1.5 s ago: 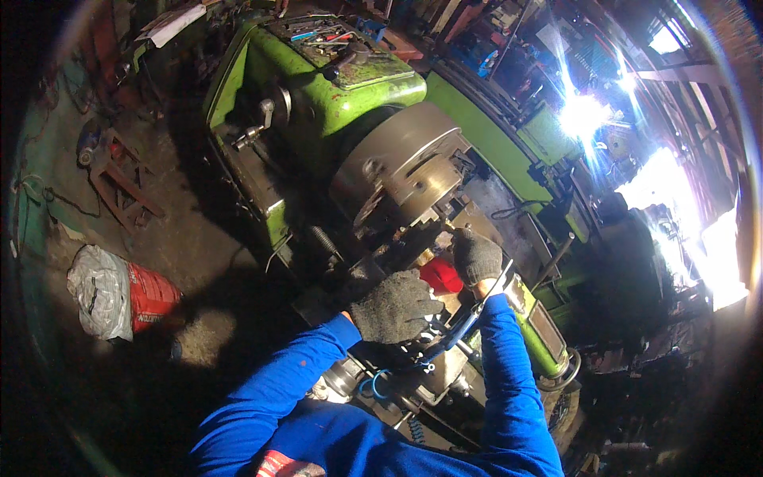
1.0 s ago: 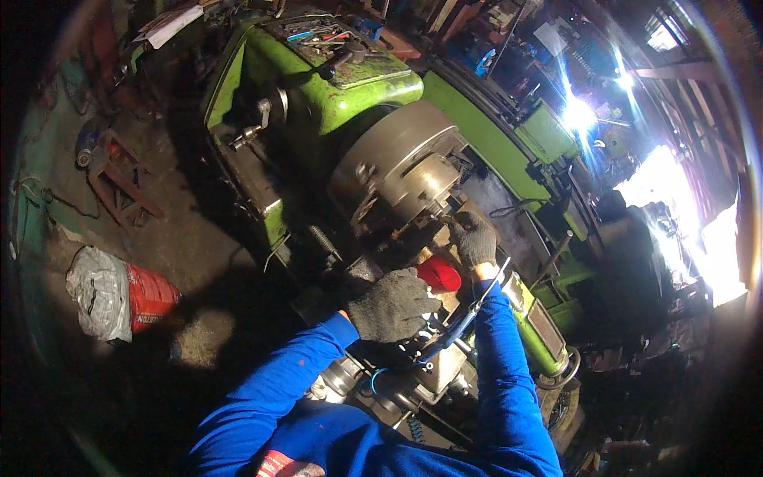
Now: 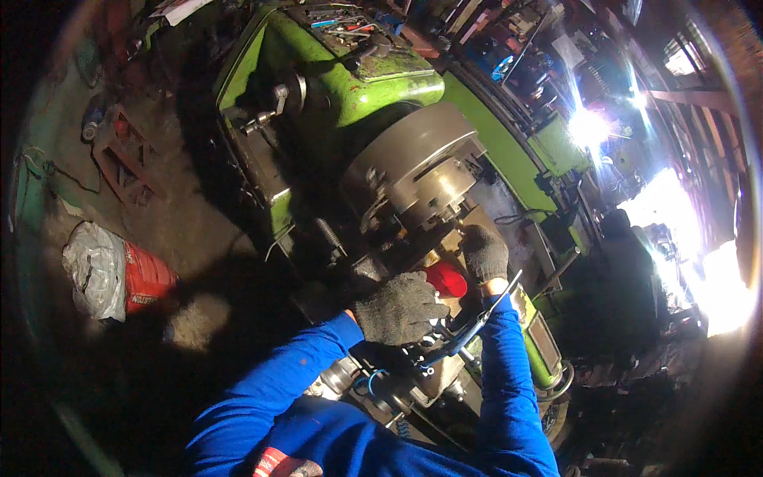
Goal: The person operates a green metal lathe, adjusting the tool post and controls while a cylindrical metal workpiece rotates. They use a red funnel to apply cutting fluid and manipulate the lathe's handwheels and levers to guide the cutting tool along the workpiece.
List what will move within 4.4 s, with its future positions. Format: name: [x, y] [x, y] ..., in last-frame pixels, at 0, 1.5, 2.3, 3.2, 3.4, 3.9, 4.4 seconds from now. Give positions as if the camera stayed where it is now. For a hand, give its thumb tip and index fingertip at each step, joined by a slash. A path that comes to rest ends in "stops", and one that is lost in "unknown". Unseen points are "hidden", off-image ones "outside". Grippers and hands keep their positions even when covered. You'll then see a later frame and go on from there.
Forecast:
bent metal control lever with black knob: [273, 244] [273, 244] [273, 244] [273, 244] [273, 244] [279, 240] [286, 225]
left hand: [426, 327]/[442, 312] [426, 328]/[444, 312] [431, 327]/[445, 313] [394, 308]/[399, 289] [306, 270]/[298, 258] [268, 249]/[269, 254] [287, 217]/[285, 228]
right hand: [464, 239]/[465, 232] [462, 239]/[463, 231] [459, 246]/[457, 241] [462, 257]/[462, 248] [470, 253]/[465, 247] [469, 257]/[464, 248] [457, 261]/[455, 255]

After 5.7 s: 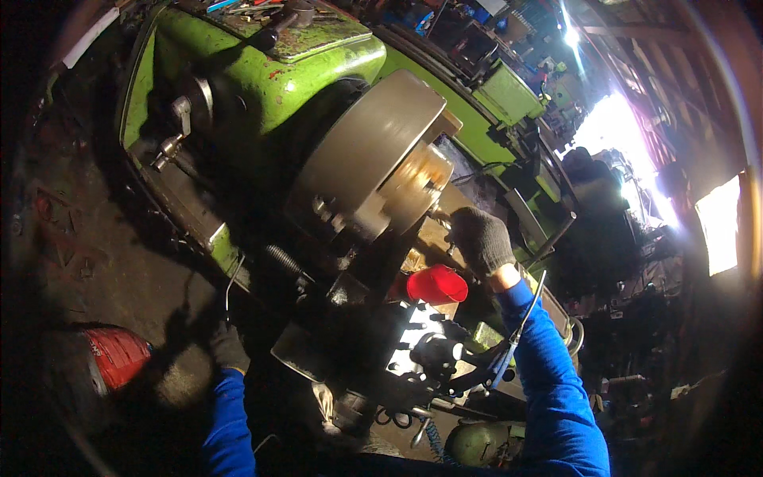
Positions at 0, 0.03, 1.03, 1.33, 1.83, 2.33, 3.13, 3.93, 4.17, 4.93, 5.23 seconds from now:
small wooden-handled brush: hidden hidden hidden hidden hidden hidden hidden [468, 215] [453, 206] [451, 208] [458, 224]
bent metal control lever with black knob: [229, 287] [229, 287] [232, 280] [231, 281] [235, 264] [233, 262] [236, 264] [225, 281] [226, 281] [224, 280] [232, 264]
left hand: [241, 336]/[232, 324] [240, 337]/[231, 325] [230, 302]/[219, 299] [231, 299]/[231, 303] [225, 252]/[240, 267] [223, 253]/[237, 272] [229, 255]/[237, 263] [233, 325]/[221, 309] [236, 323]/[220, 308] [224, 305]/[221, 303] [225, 261]/[232, 282]
right hand: [458, 235]/[458, 224] [459, 239]/[457, 227] [444, 252]/[447, 242] [458, 247]/[458, 235] [460, 238]/[463, 235] [444, 245]/[446, 233] [451, 238]/[451, 229] [494, 212]/[492, 207] [475, 195]/[469, 196] [475, 192]/[472, 190] [478, 225]/[483, 217]

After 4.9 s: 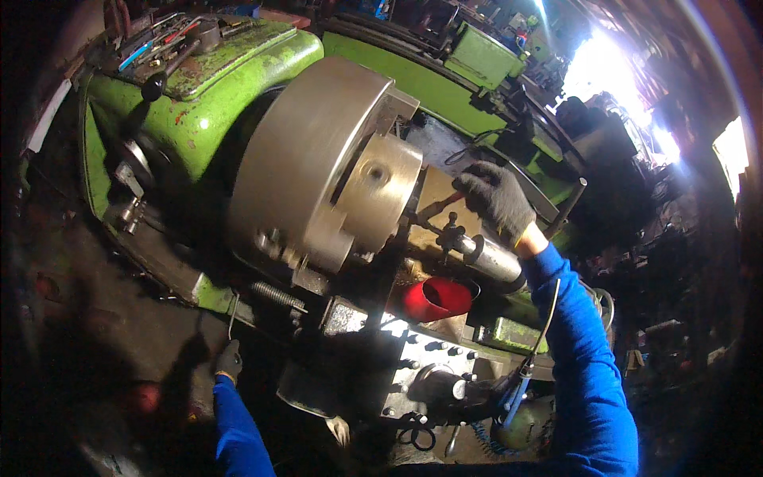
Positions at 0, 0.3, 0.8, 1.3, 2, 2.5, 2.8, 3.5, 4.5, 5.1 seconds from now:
small wooden-handled brush: [438, 207] [446, 229] [504, 300] [447, 292] [438, 296] [438, 297] [468, 292] [432, 213] [477, 238] hidden
left hand: [237, 346]/[234, 344] [221, 307]/[233, 326] [241, 352]/[234, 349] [259, 422]/[252, 418] [258, 417]/[255, 414] [258, 416]/[254, 417] [260, 414]/[255, 414] [263, 426]/[251, 423] [262, 436]/[255, 433] [239, 429]/[236, 418]
right hand: [461, 183]/[459, 181] [470, 226]/[475, 213] [527, 309]/[525, 298] [464, 304]/[461, 293] [455, 310]/[452, 295] [459, 309]/[455, 295] [510, 293]/[504, 289] [463, 210]/[458, 205] [507, 238]/[503, 228] [516, 295]/[512, 284]

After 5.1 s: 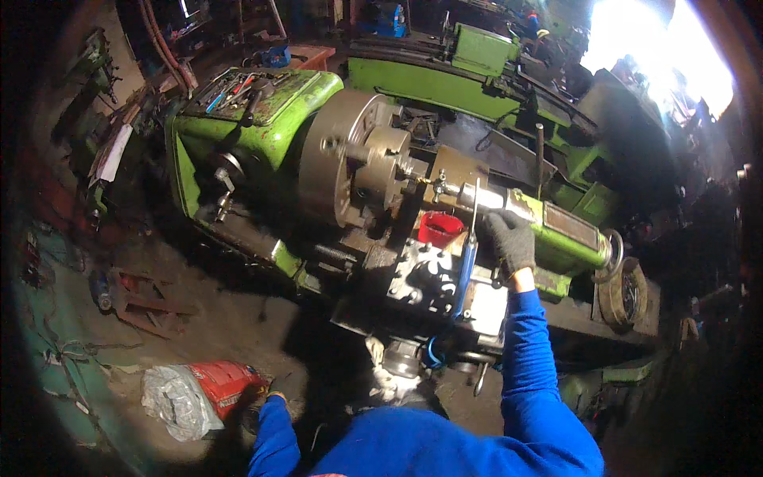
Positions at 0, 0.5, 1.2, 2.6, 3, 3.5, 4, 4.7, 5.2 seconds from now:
left hand: [298, 381]/[296, 375] [280, 387]/[276, 384] [298, 374]/[290, 370] unknown
right hand: [492, 219]/[493, 215] [490, 245]/[493, 234] [478, 245]/[487, 248] [466, 242]/[472, 244] [467, 244]/[468, 245] [461, 241]/[472, 243] [481, 238]/[492, 240] [482, 237]/[499, 241] [480, 239]/[487, 238]

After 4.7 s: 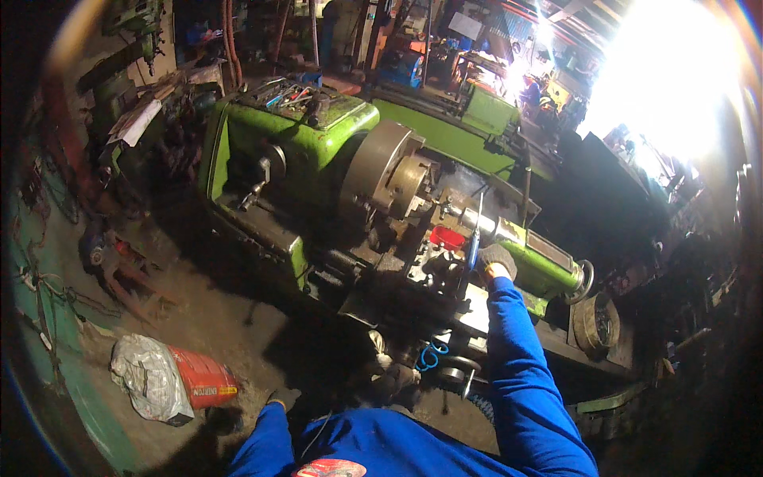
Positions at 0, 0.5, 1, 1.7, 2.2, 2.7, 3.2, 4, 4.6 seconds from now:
right hand: [476, 247]/[489, 254] [475, 246]/[480, 249] [476, 246]/[481, 251] [475, 246]/[481, 252] [475, 246]/[480, 252] [476, 246]/[481, 250] [477, 246]/[481, 252] [472, 243]/[474, 248] [463, 243]/[460, 249]

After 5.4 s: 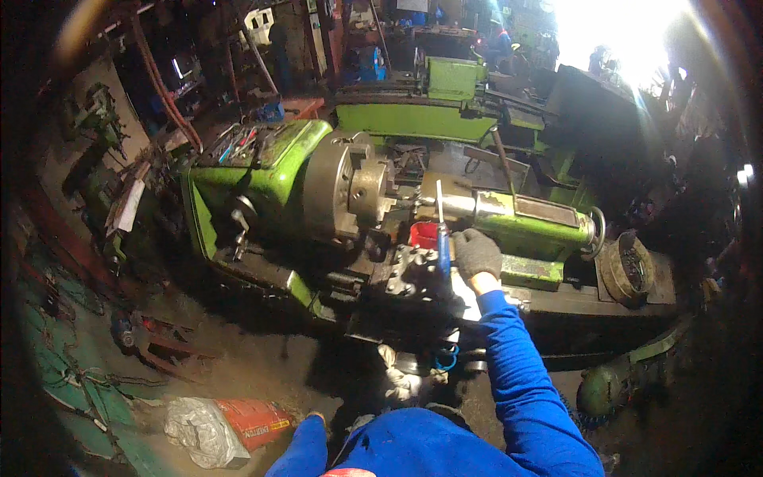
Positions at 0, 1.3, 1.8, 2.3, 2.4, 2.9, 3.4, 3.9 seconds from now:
left hand: [342, 404]/[339, 401] [322, 402]/[318, 401] [329, 420]/[322, 417] [343, 428]/[333, 424] [347, 424]/[337, 421] [332, 411]/[324, 410] [335, 406]/[327, 405] [340, 414]/[332, 414]
right hand: [459, 234]/[463, 242] [462, 420]/[467, 416] [462, 420]/[463, 423] [467, 421]/[471, 424] [466, 416]/[470, 417] [451, 400]/[457, 398] [456, 414]/[457, 413] [462, 407]/[464, 408]

